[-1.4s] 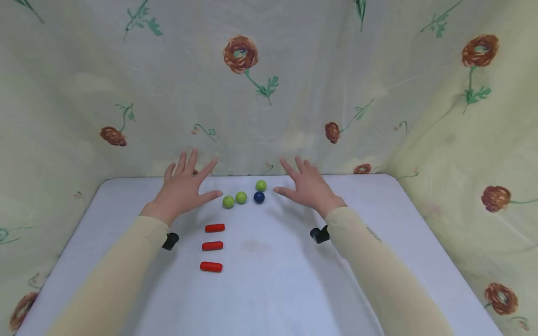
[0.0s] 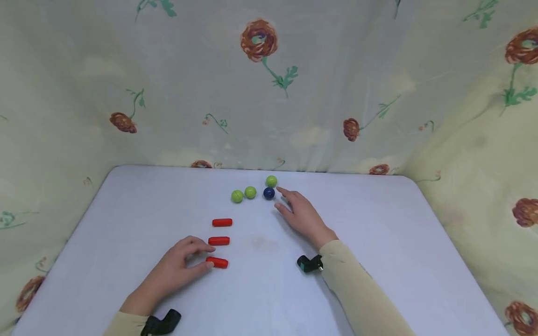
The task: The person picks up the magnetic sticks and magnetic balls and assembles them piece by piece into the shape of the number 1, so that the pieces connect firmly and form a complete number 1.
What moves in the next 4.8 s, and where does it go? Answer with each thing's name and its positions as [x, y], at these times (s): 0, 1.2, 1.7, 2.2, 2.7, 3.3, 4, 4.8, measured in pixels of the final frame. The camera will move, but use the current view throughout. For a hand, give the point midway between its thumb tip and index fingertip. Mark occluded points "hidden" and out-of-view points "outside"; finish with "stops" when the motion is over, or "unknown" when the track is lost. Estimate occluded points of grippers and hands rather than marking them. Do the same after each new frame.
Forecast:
blue magnetic ball: [269, 193] [274, 195] [287, 203] [294, 214] stops
red magnetic stick: [217, 262] [217, 262] [217, 262] [217, 262] [216, 261] [222, 259] [269, 242] [281, 226]
left hand: [225, 253] [224, 257] [224, 257] [224, 258] [224, 257] [233, 257] [275, 240] [287, 225]
right hand: [281, 194] [277, 192] [292, 200] [298, 209] stops

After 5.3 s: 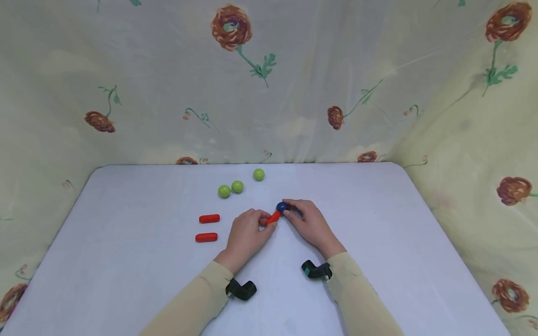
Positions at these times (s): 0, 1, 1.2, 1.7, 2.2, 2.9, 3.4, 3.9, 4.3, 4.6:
left hand: [278, 217] [278, 219] [278, 219] [280, 219] [272, 211] [243, 196] [229, 190] stops

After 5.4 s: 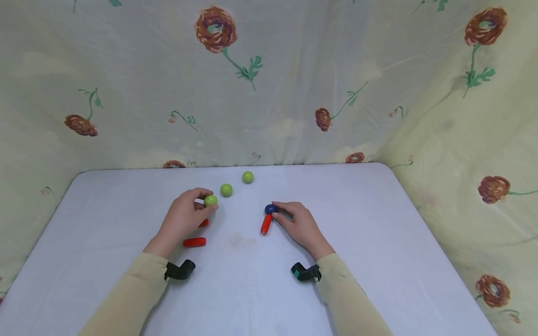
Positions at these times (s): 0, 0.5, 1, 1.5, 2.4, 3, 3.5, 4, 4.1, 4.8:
green magnetic ball: [211, 202] [225, 218] [238, 232] [249, 242] [258, 242] stops
left hand: [224, 199] [237, 216] [249, 230] [259, 239] [267, 238] [268, 235] [268, 236] [267, 236] [267, 236] [239, 234]

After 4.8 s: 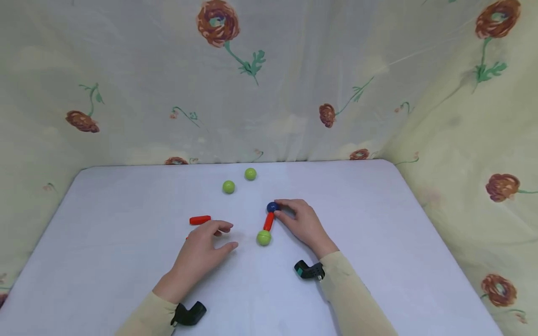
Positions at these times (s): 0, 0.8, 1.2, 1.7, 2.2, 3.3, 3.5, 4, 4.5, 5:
red magnetic stick: [196, 239] [196, 239] [197, 240] [196, 240] [197, 240] [220, 249] [224, 250] [236, 250] [247, 249] [251, 248]
left hand: [242, 232] [210, 233] [209, 233] [209, 234] [210, 235] [230, 245] [234, 246] [247, 245] [256, 244] [260, 242]

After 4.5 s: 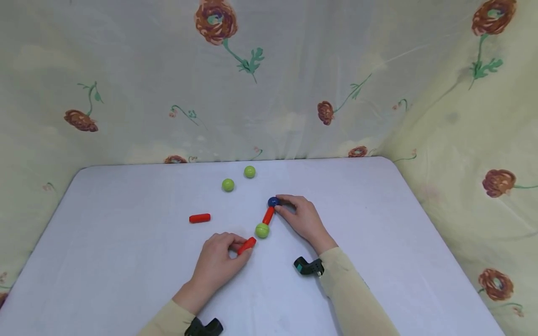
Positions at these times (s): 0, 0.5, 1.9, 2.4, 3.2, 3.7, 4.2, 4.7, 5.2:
left hand: [255, 241] [259, 240] [259, 238] [257, 241] [258, 242] [259, 243] [259, 242] [239, 213] [231, 185]
right hand: [281, 200] [281, 200] [269, 227] stops

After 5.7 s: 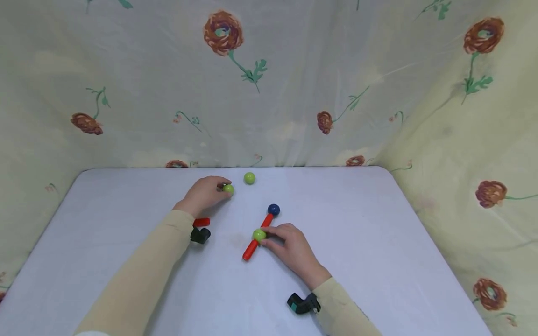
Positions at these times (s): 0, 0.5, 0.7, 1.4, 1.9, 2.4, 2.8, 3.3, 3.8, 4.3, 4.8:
green magnetic ball: [229, 189] [226, 190] [223, 189] [216, 203] [212, 222] [215, 241] [222, 251] [227, 258] [232, 262] [236, 264] [238, 264]
left hand: [238, 188] [236, 189] [234, 188] [228, 201] [223, 219] [227, 237] [233, 246] [237, 254] [242, 259] [247, 260] [249, 261]

